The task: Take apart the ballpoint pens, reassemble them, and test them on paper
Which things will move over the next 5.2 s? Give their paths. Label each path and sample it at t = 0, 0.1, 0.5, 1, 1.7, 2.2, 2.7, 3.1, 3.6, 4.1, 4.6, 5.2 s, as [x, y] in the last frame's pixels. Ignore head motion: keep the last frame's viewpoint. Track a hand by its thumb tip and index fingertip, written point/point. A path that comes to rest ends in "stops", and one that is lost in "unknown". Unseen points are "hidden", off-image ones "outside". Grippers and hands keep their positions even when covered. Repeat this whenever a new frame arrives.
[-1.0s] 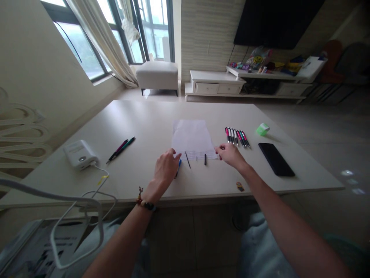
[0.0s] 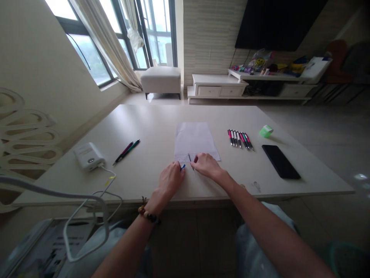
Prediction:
blue ballpoint pen (barrel): [182, 168] [179, 165] [179, 160] [189, 161] [193, 159] [179, 159] [178, 161] [185, 164] [186, 163] [186, 163] [185, 164] [187, 165]
thin ink refill: [190, 159] [190, 159] [191, 159] [197, 145] [200, 150] [185, 147] [184, 150] [193, 153] [194, 153] [192, 153] [192, 153] [195, 155]
left hand: [184, 169]/[181, 170] [181, 167]/[178, 169] [181, 163]/[181, 163] [189, 163]/[190, 162] [194, 162]/[195, 160] [184, 156]/[187, 159] [183, 157]/[186, 161] [190, 160]/[193, 165] stops
right hand: [192, 163]/[194, 163] [190, 163]/[193, 163] [191, 165]/[194, 165] [196, 146]/[197, 149] [198, 149]/[199, 153] [198, 153]/[201, 154] [199, 158]/[200, 161] [203, 141]/[201, 141] [203, 142]/[201, 143] [204, 150]/[209, 157] [206, 157]/[210, 160] [208, 163]/[211, 162]

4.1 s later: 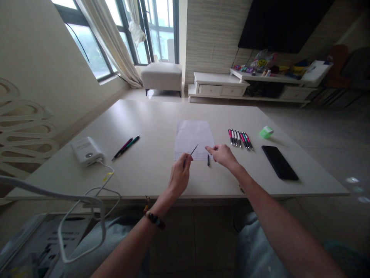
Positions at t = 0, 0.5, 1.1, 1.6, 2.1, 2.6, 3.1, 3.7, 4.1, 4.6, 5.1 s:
blue ballpoint pen (barrel): [186, 161] [186, 162] [188, 163] [190, 163] [192, 164] [191, 164] [194, 163] [199, 155] [199, 160] [195, 157] [196, 156]
thin ink refill: [194, 151] [194, 151] [196, 153] [198, 154] [200, 155] [198, 154] hidden hidden hidden hidden hidden
black pen grip with tip: [209, 160] [204, 160] [209, 168] [213, 148] [212, 145] [209, 146] [207, 153] [216, 165] hidden hidden hidden
left hand: [191, 157]/[193, 162] [191, 158]/[193, 163] [193, 160]/[194, 164] [195, 161]/[196, 166] [197, 162]/[198, 167] [197, 162]/[198, 166] [199, 162]/[200, 165] [203, 157]/[203, 159] [199, 161]/[201, 163] [197, 159]/[198, 165] [200, 157]/[200, 164]
right hand: [205, 148]/[210, 156] [206, 155]/[210, 158] [208, 161]/[211, 161] [214, 142]/[214, 147] [215, 139]/[215, 142] [214, 141]/[214, 144] [210, 146]/[210, 149] [212, 149]/[212, 155] [208, 158]/[209, 165] [200, 152]/[200, 155] [201, 150]/[200, 150]

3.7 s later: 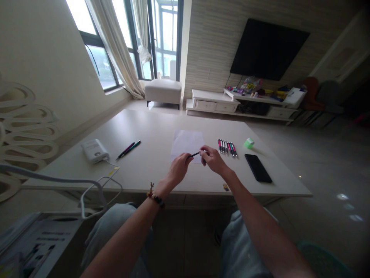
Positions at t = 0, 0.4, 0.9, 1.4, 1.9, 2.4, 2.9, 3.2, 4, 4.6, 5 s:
right hand: [200, 151]/[200, 156] [197, 158]/[198, 165] [191, 154]/[192, 157] [192, 152]/[192, 153] [190, 152]/[191, 154] [189, 152]/[191, 155] [189, 153]/[189, 153] [189, 153]/[189, 156] [205, 145]/[203, 147] [192, 152]/[196, 144] [189, 153]/[192, 156]

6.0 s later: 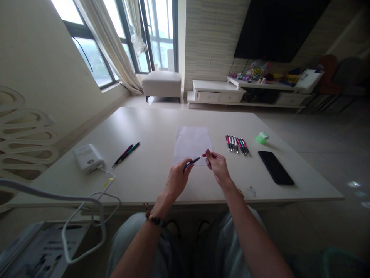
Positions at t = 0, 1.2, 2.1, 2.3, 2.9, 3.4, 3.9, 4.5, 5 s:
blue ballpoint pen (barrel): [191, 162] [192, 162] [191, 162] [191, 162] [192, 162] [198, 155] [232, 153] [232, 152] [218, 144]
left hand: [193, 165]/[194, 162] [192, 165]/[194, 162] [192, 165]/[194, 162] [193, 165]/[194, 162] [194, 165]/[195, 161] [193, 153]/[198, 156] [211, 176]/[209, 165] stops
right hand: [206, 151]/[203, 156] [199, 157]/[198, 158] [198, 156]/[197, 156] [199, 156]/[198, 155] [199, 155]/[198, 155] [199, 157]/[199, 152] [246, 144]/[241, 154] [245, 141]/[238, 146] [222, 137]/[213, 141]

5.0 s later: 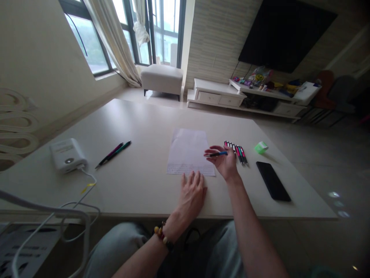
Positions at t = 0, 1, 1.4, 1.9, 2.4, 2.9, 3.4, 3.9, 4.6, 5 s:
blue ballpoint pen (barrel): [219, 154] [209, 159] [209, 159] [218, 154] [242, 155] stops
green ballpoint pen: [117, 152] [117, 152] [117, 152] [117, 152] [117, 152] [117, 152] [117, 152] [117, 152] [122, 152] [190, 155]
left hand: [205, 187]/[204, 176] [205, 188]/[205, 176] [205, 189]/[205, 176] [204, 185]/[204, 174] [203, 183]/[203, 174] [202, 184]/[203, 174] [197, 183]/[199, 174] [111, 160]/[110, 157] [117, 157]/[118, 156] [187, 169]/[188, 170]
right hand: [222, 145]/[213, 149] [200, 159]/[198, 163] [200, 160]/[198, 164] [212, 154]/[218, 146] [238, 159]/[240, 151] [245, 154]/[245, 154] [232, 155]/[243, 151] [237, 163]/[239, 157] [226, 165]/[224, 160] [190, 167]/[184, 165]

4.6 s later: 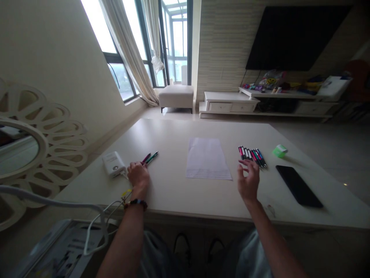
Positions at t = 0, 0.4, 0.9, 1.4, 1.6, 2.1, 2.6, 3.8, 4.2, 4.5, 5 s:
green ballpoint pen: [151, 159] [207, 159] [209, 175] [209, 178] [208, 179] [205, 177] [204, 176] [208, 175] [209, 176] stops
left hand: [148, 163]/[148, 163] [206, 170]/[207, 173] [207, 176]/[209, 174] [203, 179]/[208, 175] [203, 180]/[207, 179] [202, 177]/[203, 177] [202, 178]/[203, 178] [208, 179]/[211, 178] [211, 178]/[213, 180] [212, 180]/[215, 179] [214, 176]/[213, 181]
right hand: [242, 166]/[239, 162] [208, 170]/[203, 169] [212, 175]/[210, 178] [213, 175]/[210, 186] [211, 178]/[211, 187] [209, 175]/[208, 180] [208, 176]/[208, 176] [214, 171]/[215, 165] [213, 169]/[214, 164] [215, 167]/[215, 163] [216, 164]/[218, 158]

